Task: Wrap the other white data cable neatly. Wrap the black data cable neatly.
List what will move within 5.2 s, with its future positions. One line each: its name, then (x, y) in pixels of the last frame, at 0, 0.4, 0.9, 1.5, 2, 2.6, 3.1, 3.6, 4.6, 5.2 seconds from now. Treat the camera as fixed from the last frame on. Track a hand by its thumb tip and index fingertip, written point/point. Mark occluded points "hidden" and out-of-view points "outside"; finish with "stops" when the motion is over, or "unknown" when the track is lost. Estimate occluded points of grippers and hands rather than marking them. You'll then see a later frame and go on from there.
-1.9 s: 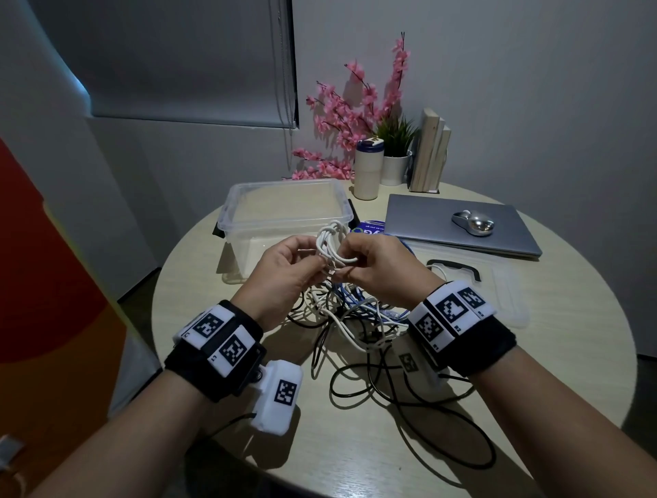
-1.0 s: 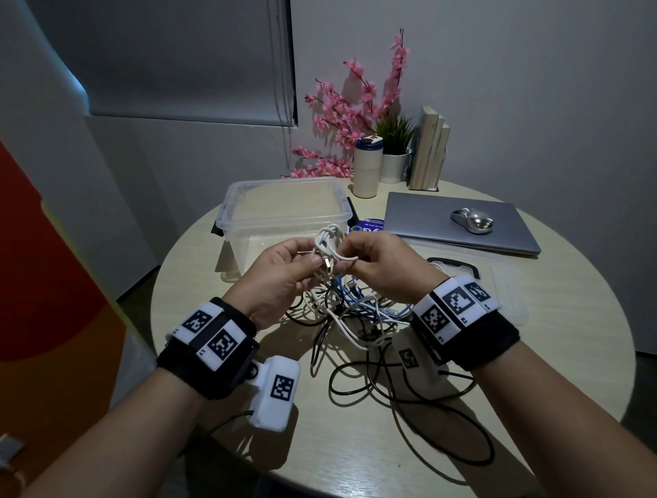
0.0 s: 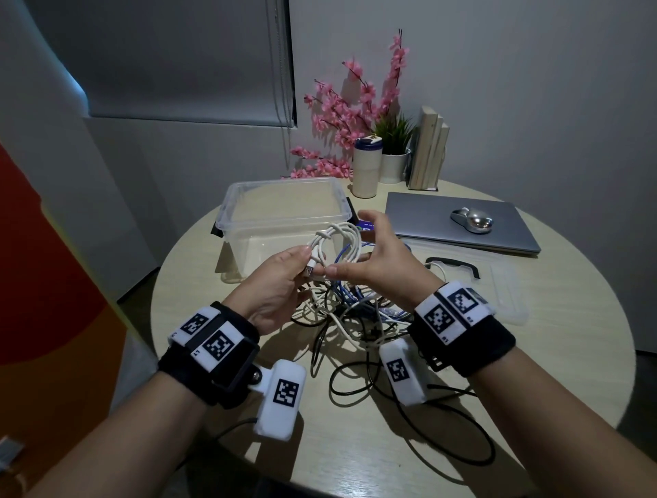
white data cable: (335, 246) (344, 244) (347, 246) (351, 247) (351, 249) (341, 250) (345, 258) (341, 275) (310, 292) (242, 374)
black data cable: (320, 330) (320, 330) (320, 330) (320, 330) (320, 330) (320, 330) (320, 330) (320, 330) (320, 330) (311, 340)
left hand: (311, 245)/(324, 257) (320, 245)/(334, 259) (333, 266)/(340, 269) (340, 271)/(350, 273) (339, 259)/(342, 260) (336, 256)/(340, 246) (328, 236)/(343, 251) (328, 233)/(334, 272) (305, 255)/(315, 264) (243, 337)/(246, 340)
right hand: (324, 271)/(351, 220) (321, 275)/(339, 245) (335, 268)/(351, 256) (336, 263)/(344, 259) (349, 270)/(346, 269) (348, 257)/(341, 258) (351, 249)/(339, 255) (342, 262)/(333, 257) (325, 277)/(320, 266) (307, 324)/(299, 335)

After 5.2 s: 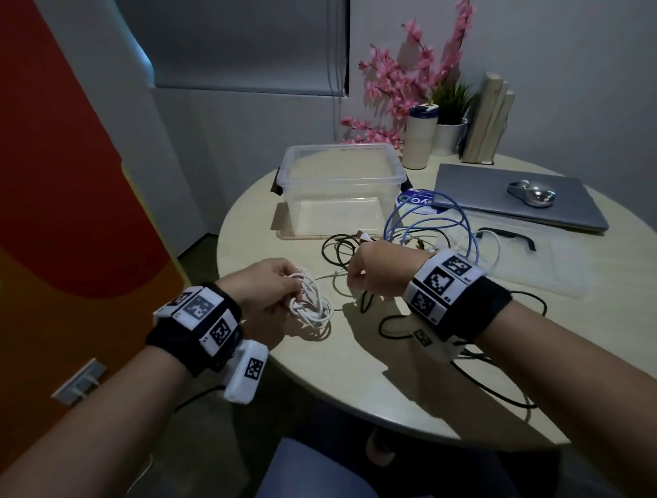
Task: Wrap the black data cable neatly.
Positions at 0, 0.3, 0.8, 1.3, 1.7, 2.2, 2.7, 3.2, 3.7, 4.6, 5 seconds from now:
white data cable: (309, 302) (295, 305) (320, 312) stops
black data cable: (364, 287) (362, 282) (387, 180) (392, 199) (369, 172) (396, 135) (417, 214) (385, 183) (437, 196) (424, 180) (447, 194)
left hand: (301, 282)/(303, 285) (284, 298)/(290, 295) (320, 243)/(313, 238) (375, 173)/(380, 188) (328, 117)/(343, 127) (343, 186)/(353, 199) (390, 255)/(399, 261) (360, 168)/(359, 179) (381, 251)/(379, 256) (388, 221)/(395, 217) (390, 259)/(394, 262)
right hand: (360, 274)/(352, 285) (362, 264)/(353, 270) (396, 179)/(397, 160) (387, 222)/(386, 218) (400, 239)/(396, 243) (439, 180)/(426, 179) (451, 153)/(436, 155) (399, 190)/(405, 226) (484, 143)/(469, 140) (449, 151)/(447, 181) (481, 137)/(462, 145)

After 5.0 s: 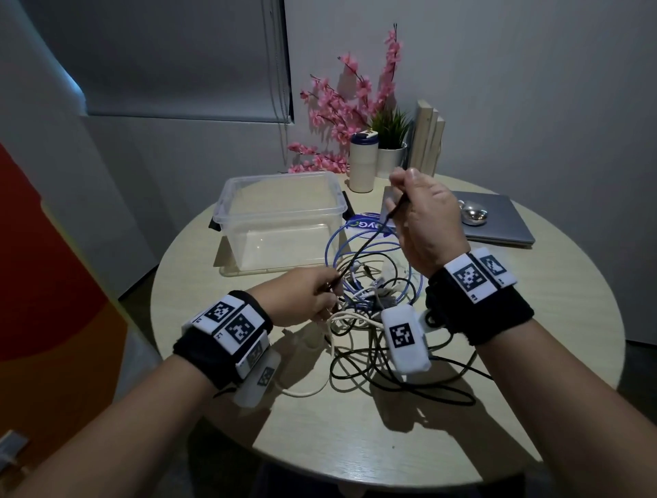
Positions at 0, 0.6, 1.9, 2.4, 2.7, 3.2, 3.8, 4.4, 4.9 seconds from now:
black data cable: (380, 228) (343, 209) (353, 220) (389, 208) (390, 197) (364, 225) (367, 215) (367, 223) (363, 216)
left hand: (333, 294)/(337, 296) (334, 214)/(343, 188) (333, 221)/(338, 220) (348, 297)/(339, 300) (360, 291)/(352, 295) (346, 236)/(346, 242) (357, 265)/(360, 259) (345, 238)/(349, 244) (330, 187)/(333, 178)
right hand: (406, 172)/(388, 180) (348, 216)/(355, 245) (346, 223)/(353, 244) (404, 170)/(395, 183) (375, 198)/(369, 200) (354, 231)/(353, 243) (377, 195)/(375, 214) (384, 199)/(385, 216) (361, 233)/(361, 250)

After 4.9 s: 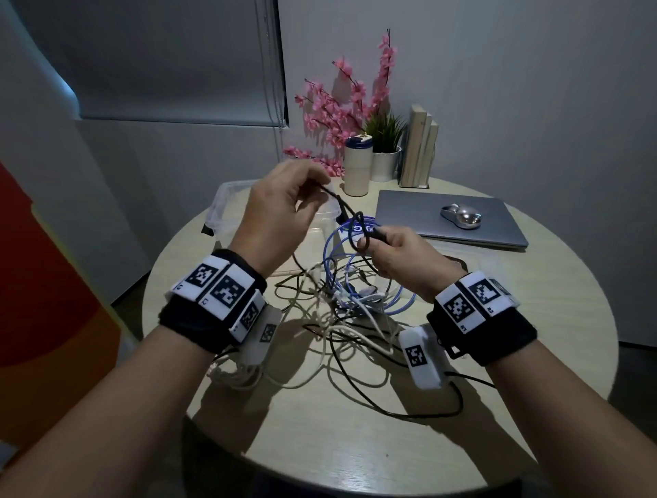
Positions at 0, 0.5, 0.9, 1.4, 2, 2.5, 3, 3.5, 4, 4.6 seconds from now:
black data cable: (355, 221) (357, 209) (353, 211) (363, 227) (410, 213) (420, 221) (410, 214) (358, 235) (404, 213) (371, 247)
left hand: (322, 193)/(325, 183) (301, 228)/(301, 233) (330, 230)/(337, 236) (296, 255)/(311, 260) (344, 325)/(357, 324) (332, 322)/(340, 318) (346, 266)/(349, 266) (316, 222)/(315, 240) (360, 288)/(348, 293) (326, 234)/(323, 236)
right hand: (353, 238)/(354, 255) (365, 226)/(370, 246) (353, 236)/(359, 256) (384, 186)/(391, 222) (413, 181)/(411, 183) (410, 207)/(422, 198) (404, 229)/(394, 214) (363, 216)/(373, 250) (413, 179)/(397, 187) (344, 256)/(359, 259)

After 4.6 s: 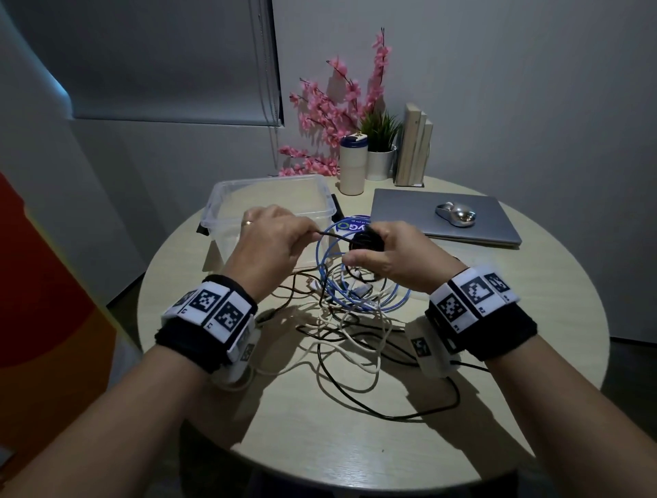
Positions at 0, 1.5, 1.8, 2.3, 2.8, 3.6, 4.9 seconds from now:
black data cable: (365, 244) (347, 247) (349, 250) (346, 260) (348, 249) (346, 254) (350, 257)
left hand: (321, 232)/(318, 234) (334, 241)/(342, 238) (320, 240)/(336, 243) (314, 237)/(322, 240) (343, 237)/(344, 236) (345, 250)/(315, 241) (309, 232)/(308, 243)
right hand: (339, 254)/(354, 256) (347, 230)/(344, 199) (354, 222)/(351, 229) (345, 235)/(343, 240) (352, 225)/(350, 228) (351, 229)/(345, 228) (354, 234)/(343, 238)

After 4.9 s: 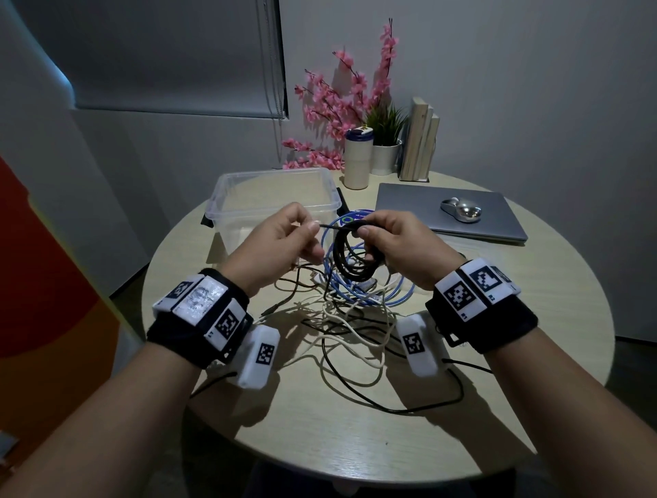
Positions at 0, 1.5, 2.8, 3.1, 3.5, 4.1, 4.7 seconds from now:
black data cable: (356, 251) (338, 239) (352, 230) (345, 239) (348, 250) (356, 250) (355, 251)
left hand: (315, 224)/(314, 236) (330, 225)/(340, 222) (347, 231)/(348, 245) (329, 199)/(355, 220) (338, 206)/(345, 257) (357, 253)/(355, 250) (352, 258)/(335, 270)
right hand: (361, 227)/(350, 231) (347, 227)/(336, 218) (365, 223)/(346, 205) (359, 232)/(336, 215) (343, 214)/(342, 227) (351, 205)/(350, 218) (348, 208)/(348, 221)

